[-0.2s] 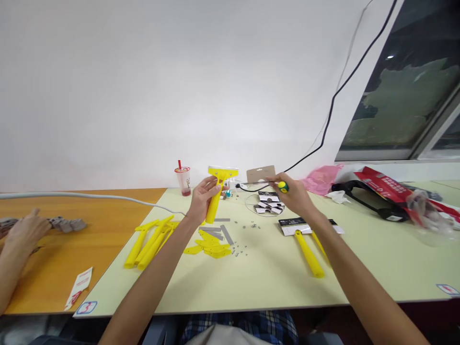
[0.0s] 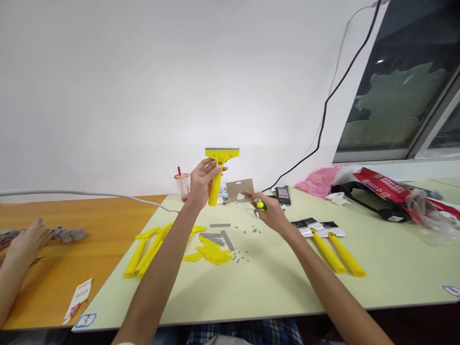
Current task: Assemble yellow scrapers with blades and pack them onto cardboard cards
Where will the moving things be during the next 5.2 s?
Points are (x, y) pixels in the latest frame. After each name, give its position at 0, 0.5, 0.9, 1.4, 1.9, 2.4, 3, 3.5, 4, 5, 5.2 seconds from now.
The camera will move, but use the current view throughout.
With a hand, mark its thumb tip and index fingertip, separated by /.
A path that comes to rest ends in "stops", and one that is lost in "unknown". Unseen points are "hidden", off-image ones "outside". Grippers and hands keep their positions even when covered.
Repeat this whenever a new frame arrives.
yellow scraper with blade: (218, 174) (236, 184) (234, 187) (244, 189) (236, 188) (238, 189) (242, 199) (244, 204) (243, 207) (247, 203) (248, 205)
green and yellow screwdriver: (260, 205) (260, 218) (262, 218) (274, 214) (273, 213) (270, 213) (269, 214) (259, 219) (258, 221) (261, 214) (259, 215)
folded cardboard backing card: (240, 190) (236, 201) (240, 199) (261, 187) (258, 189) (255, 190) (240, 198) (239, 198) (241, 198) (246, 197) (242, 194)
left hand: (223, 168)/(217, 161) (241, 182)/(235, 166) (233, 185)/(234, 178) (233, 188)/(236, 181) (235, 191)/(238, 188) (239, 189)/(242, 186) (246, 191)/(241, 190) (245, 192)/(231, 196) unknown
right hand: (253, 202)/(251, 202) (250, 213)/(249, 212) (253, 210)/(251, 211) (266, 205)/(263, 206) (264, 204)/(262, 204) (260, 205)/(259, 207) (255, 207)/(257, 209) (245, 210)/(244, 210) (244, 214)/(241, 214) (245, 213)/(254, 212) (242, 215)/(252, 212)

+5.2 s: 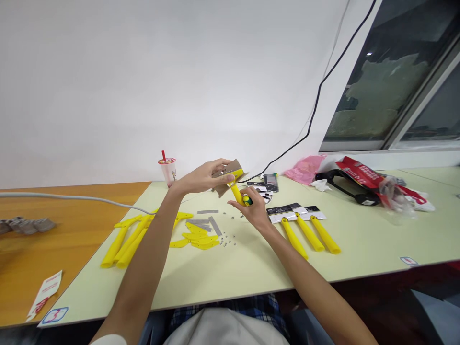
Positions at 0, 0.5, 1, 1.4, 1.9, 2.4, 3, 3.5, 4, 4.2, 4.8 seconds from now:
yellow scraper with blade: (236, 189) (232, 193) (234, 194) (234, 190) (282, 233) (286, 244) (270, 231) stops
green and yellow screwdriver: (247, 200) (244, 204) (246, 202) (248, 201) (284, 232) (286, 227) (211, 202) (198, 204) (199, 193) (203, 180) (193, 188)
folded cardboard backing card: (229, 177) (227, 181) (242, 194) (221, 180) (267, 214) (271, 215) stops
yellow scraper handle: hidden hidden hidden hidden (167, 234) (167, 234) (169, 230) (171, 195) (181, 213) (181, 215) (184, 228)
grey metal blade strip: hidden hidden hidden hidden hidden hidden hidden hidden hidden (206, 193) (196, 202)
left hand: (235, 175)/(237, 169) (224, 186)/(236, 172) (229, 189)/(243, 163) (230, 167)/(231, 158) (275, 213)/(281, 209) (250, 270)/(259, 262) (181, 220)/(178, 216) (174, 195)/(176, 193) (185, 195)/(181, 201) (185, 197)/(181, 202) (196, 203)/(196, 208)
right hand: (229, 201)/(240, 197) (229, 202)/(235, 203) (237, 202)/(235, 199) (234, 201)/(237, 196) (276, 234)/(280, 224) (271, 224)/(277, 219) (203, 202)/(208, 201) (204, 215)/(200, 206) (199, 203)/(200, 200) (200, 188)/(200, 187) (188, 198)/(194, 195)

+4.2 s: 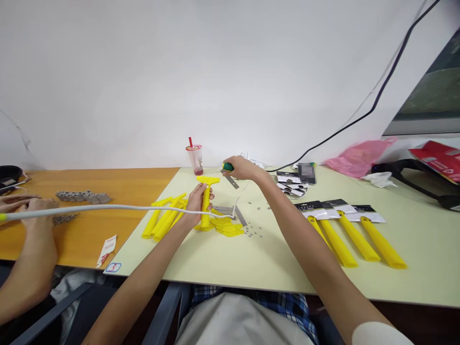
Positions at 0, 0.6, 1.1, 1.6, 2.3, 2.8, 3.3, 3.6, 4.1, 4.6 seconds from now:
green and yellow screwdriver: (228, 167) (219, 174) (221, 186) (215, 203) (223, 170) (225, 175) (221, 178) (223, 178) (225, 178) (227, 178)
yellow scraper handle: (206, 200) (209, 213) (200, 205) (199, 204) (207, 212) (209, 214) (210, 212) (211, 212) stops
grey metal blade strip: (231, 180) (221, 188) (198, 180) (197, 180) (214, 187) (218, 190) (218, 187) hidden hidden hidden
yellow plastic clamp plate: hidden hidden hidden (221, 215) (217, 181) (222, 186) (218, 190) (218, 190) (220, 190) (222, 190)
left hand: (211, 183)/(206, 188) (221, 189)/(220, 194) (204, 178)/(201, 185) (202, 179)/(200, 185) (218, 187)/(215, 193) (223, 191)/(218, 197) (223, 194)/(217, 196) (223, 191)/(220, 195) (224, 191)/(222, 196) (222, 190)/(223, 198)
right hand: (225, 174)/(225, 173) (213, 184)/(219, 182) (219, 197)/(222, 191) (217, 220)/(219, 207) (218, 184)/(221, 181) (219, 186)/(228, 184) (215, 190)/(225, 185) (218, 189)/(227, 186) (221, 194)/(226, 187) (222, 195)/(228, 187)

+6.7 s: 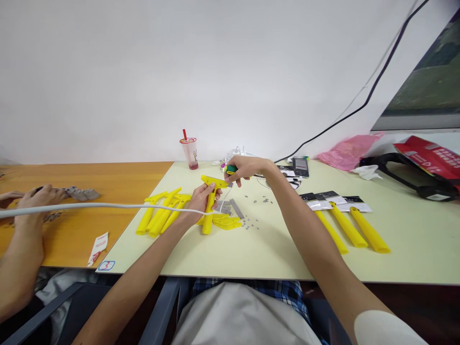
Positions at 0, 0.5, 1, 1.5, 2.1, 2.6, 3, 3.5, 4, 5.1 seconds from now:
green and yellow screwdriver: (231, 170) (233, 168) (228, 169) (228, 168) (227, 170) (229, 171) (228, 169) (268, 174) (262, 192) (295, 175)
yellow scraper handle: (210, 205) (210, 205) (210, 206) (210, 206) (211, 207) (212, 207) (212, 207) (207, 200) (210, 204) (237, 208)
grey metal blade strip: (215, 178) (215, 179) (216, 179) (217, 179) (218, 179) (220, 181) (219, 180) (208, 175) (212, 179) (254, 189)
yellow plastic clamp plate: (214, 182) (214, 183) (216, 183) (216, 183) (218, 184) (219, 184) (218, 184) (208, 179) (211, 183) (252, 192)
left hand: (218, 182)/(218, 188) (217, 182)/(217, 188) (218, 183)/(218, 189) (217, 183)/(219, 191) (219, 185)/(221, 194) (220, 186)/(222, 194) (218, 185)/(219, 192) (210, 178)/(212, 182) (213, 183)/(216, 185) (254, 192)/(254, 196)
right hand: (229, 184)/(230, 181) (231, 183)/(230, 181) (226, 185)/(226, 181) (225, 182)/(223, 180) (225, 183)/(224, 181) (228, 184)/(227, 181) (225, 182)/(225, 178) (260, 168)/(263, 163) (254, 190)/(260, 184) (296, 165)/(302, 166)

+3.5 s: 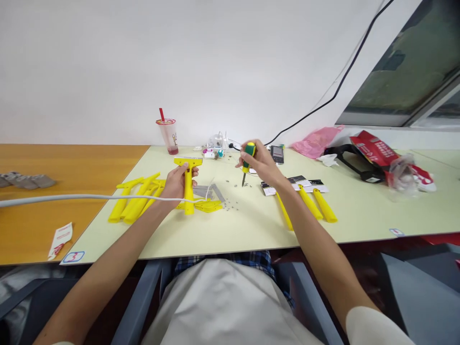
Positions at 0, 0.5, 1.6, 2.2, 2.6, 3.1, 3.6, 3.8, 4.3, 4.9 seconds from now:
green and yellow screwdriver: (248, 158) (242, 176) (272, 159) (264, 160) (263, 161) (267, 160) (242, 179) (238, 183) (257, 168) (260, 163)
yellow scraper handle: (188, 185) (191, 189) (218, 192) (226, 202) (225, 202) (221, 198) (210, 181) (209, 179) (220, 196) (222, 202)
grey metal blade strip: (189, 159) (193, 164) (235, 173) (248, 186) (247, 187) (242, 180) (209, 159) (205, 156) (230, 175) (238, 181)
yellow plastic clamp plate: (188, 163) (192, 168) (233, 176) (245, 189) (244, 189) (240, 183) (209, 162) (204, 160) (229, 178) (236, 184)
left hand: (191, 162)/(193, 166) (194, 168)/(198, 170) (235, 177)/(235, 180) (248, 190)/(246, 194) (244, 189)/(246, 194) (237, 183)/(242, 187) (210, 163)/(213, 162) (206, 161)/(209, 160) (229, 179)/(232, 179) (237, 185)/(240, 187)
right hand: (241, 152)/(244, 148) (235, 174)/(240, 169) (274, 149)/(278, 151) (263, 153)/(268, 152) (259, 156)/(267, 154) (267, 152)/(274, 153) (234, 182)/(239, 171) (229, 186)/(234, 176) (253, 162)/(259, 159) (257, 156)/(265, 156)

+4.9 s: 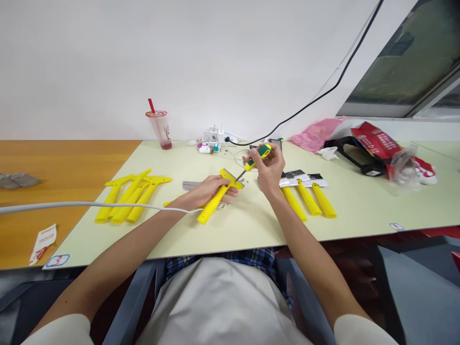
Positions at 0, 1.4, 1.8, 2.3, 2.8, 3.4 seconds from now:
green and yellow screwdriver: (256, 157) (262, 156) (254, 164) (255, 163) (244, 171) (244, 171)
left hand: (232, 181)/(235, 183) (236, 180)/(231, 183) (235, 180)/(232, 184) (232, 179)/(231, 182) (232, 180)/(232, 179) (235, 179)/(228, 174)
right hand: (253, 149)/(261, 149) (262, 147)/(269, 147) (241, 156)/(246, 159) (238, 160)/(245, 159) (227, 176)/(233, 174) (228, 175)/(234, 176)

